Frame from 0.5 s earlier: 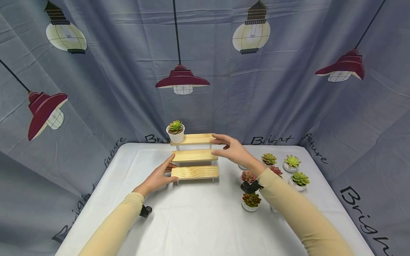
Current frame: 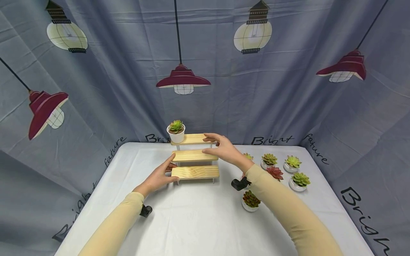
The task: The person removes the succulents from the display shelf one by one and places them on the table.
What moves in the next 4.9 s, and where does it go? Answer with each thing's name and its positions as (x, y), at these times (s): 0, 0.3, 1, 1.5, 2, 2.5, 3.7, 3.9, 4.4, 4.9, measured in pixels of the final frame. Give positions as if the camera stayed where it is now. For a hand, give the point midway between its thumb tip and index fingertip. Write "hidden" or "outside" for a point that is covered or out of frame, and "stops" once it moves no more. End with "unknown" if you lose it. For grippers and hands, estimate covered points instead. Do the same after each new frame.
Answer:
green succulent in round white pot: (176, 132) (176, 132) (176, 132) (176, 132) (177, 131) (176, 131) (189, 129) (192, 130) (205, 135) (223, 139)
right hand: (206, 142) (200, 141) (190, 134) (184, 133) (182, 133) (181, 134) (194, 132) (198, 133) (210, 138) (228, 142)

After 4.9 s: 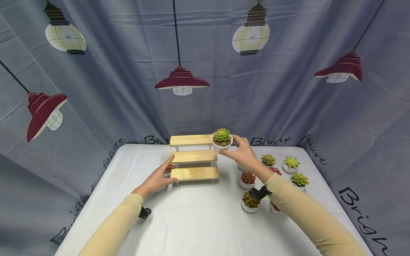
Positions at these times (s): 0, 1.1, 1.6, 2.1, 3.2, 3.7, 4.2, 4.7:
green succulent in round white pot: (222, 140) (254, 154) (271, 160) (288, 169) (305, 192) (308, 200) (309, 204) (310, 204)
right hand: (227, 143) (260, 157) (277, 163) (294, 171) (313, 196) (316, 203) (317, 207) (317, 207)

